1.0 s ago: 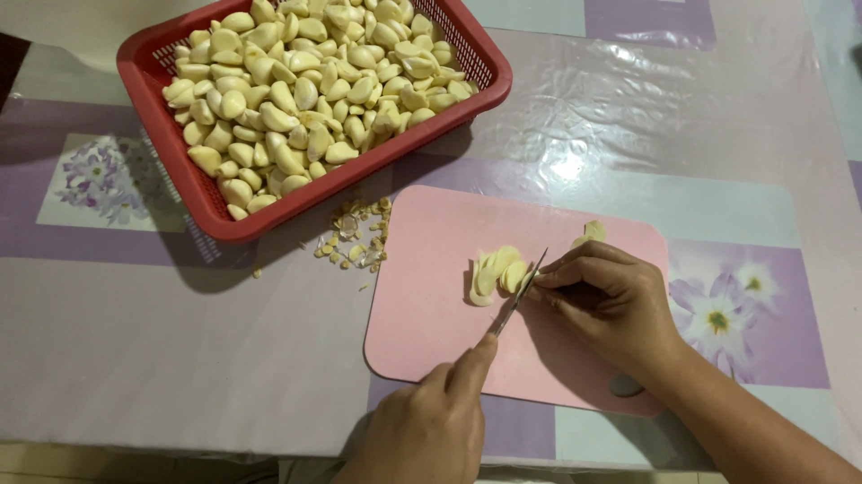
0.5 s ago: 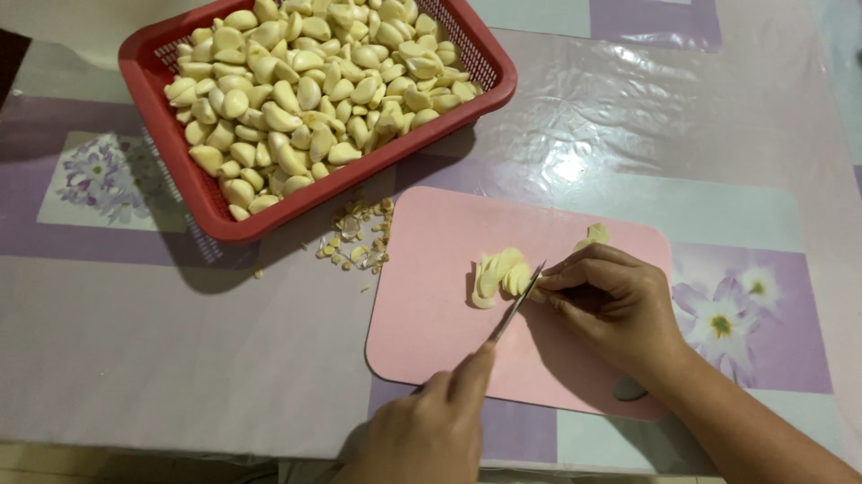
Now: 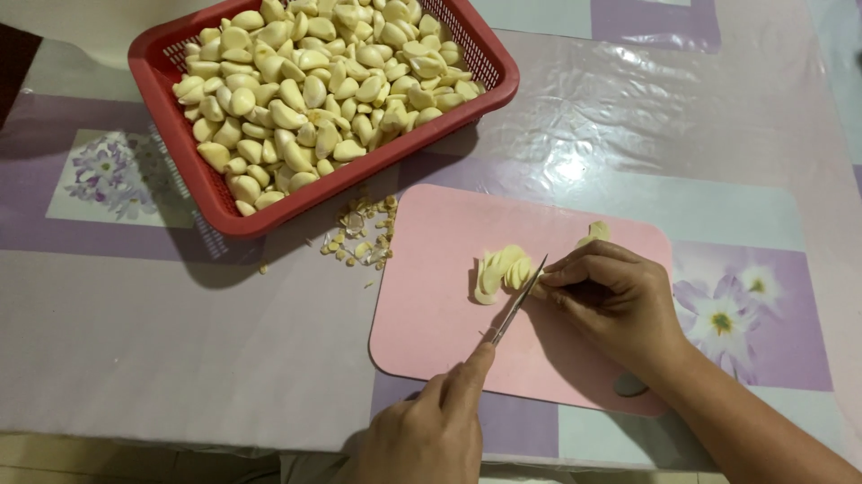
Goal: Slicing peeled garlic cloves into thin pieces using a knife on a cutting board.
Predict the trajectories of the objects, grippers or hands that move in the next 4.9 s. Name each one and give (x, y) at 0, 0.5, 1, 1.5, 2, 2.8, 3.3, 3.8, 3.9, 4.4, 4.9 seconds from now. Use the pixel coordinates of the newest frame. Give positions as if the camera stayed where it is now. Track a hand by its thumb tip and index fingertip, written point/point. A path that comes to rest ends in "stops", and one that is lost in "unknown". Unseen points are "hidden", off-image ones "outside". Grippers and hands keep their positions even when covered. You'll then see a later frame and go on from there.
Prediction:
small knife with teal handle: (508, 317) (507, 323) (519, 301) (506, 316) (509, 313) (499, 311) (497, 334) (492, 331) (491, 331) (482, 338) (492, 333)
partly sliced garlic clove: (539, 281) (539, 282) (538, 278) (538, 280) (539, 280) (538, 275) (614, 231) (615, 242) stops
left hand: (460, 402)/(488, 345) (454, 402)/(486, 351) (483, 391)/(498, 329) (468, 399)/(488, 340) (464, 402)/(490, 339) (457, 393)/(483, 331) (453, 390)/(490, 344) (451, 385)/(481, 340) (448, 386)/(481, 340) (440, 384)/(461, 366) (453, 390)/(479, 341)
right hand: (545, 291)/(546, 282) (544, 289)/(545, 281) (542, 289)/(545, 283) (544, 288)/(543, 282) (549, 287)/(544, 282) (540, 289)/(547, 277) (623, 256)/(614, 224) (415, 107)/(391, 72) (377, 83)/(354, 43) (266, 46)/(248, 14) (320, 42)/(298, 21)

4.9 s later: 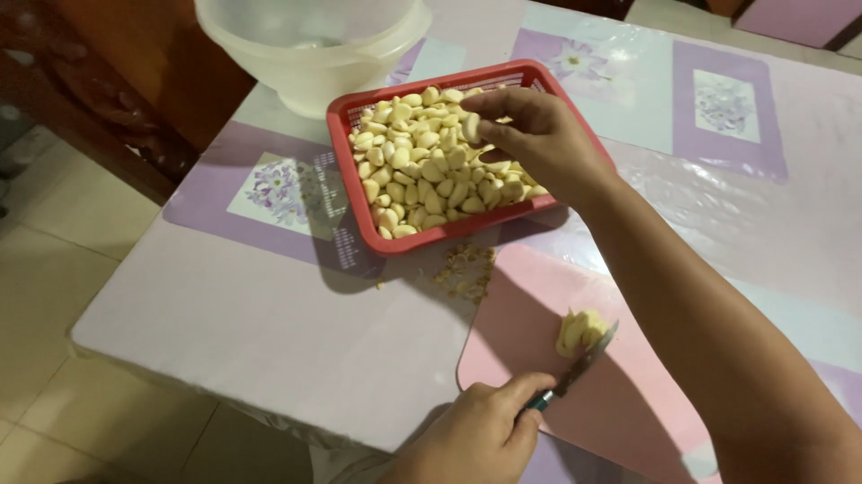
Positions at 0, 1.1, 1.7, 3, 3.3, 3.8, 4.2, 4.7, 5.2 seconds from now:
small knife with teal handle: (571, 375) (570, 370) (568, 366) (572, 363) (574, 360) (580, 363) stops
peeled garlic clove: hidden hidden (482, 114) (628, 341) (616, 346) stops
right hand: (477, 124)/(464, 108) (494, 116)/(480, 102) (485, 121)/(465, 84) (638, 351)/(628, 332) (648, 359)/(621, 346) (637, 364)/(621, 351) stops

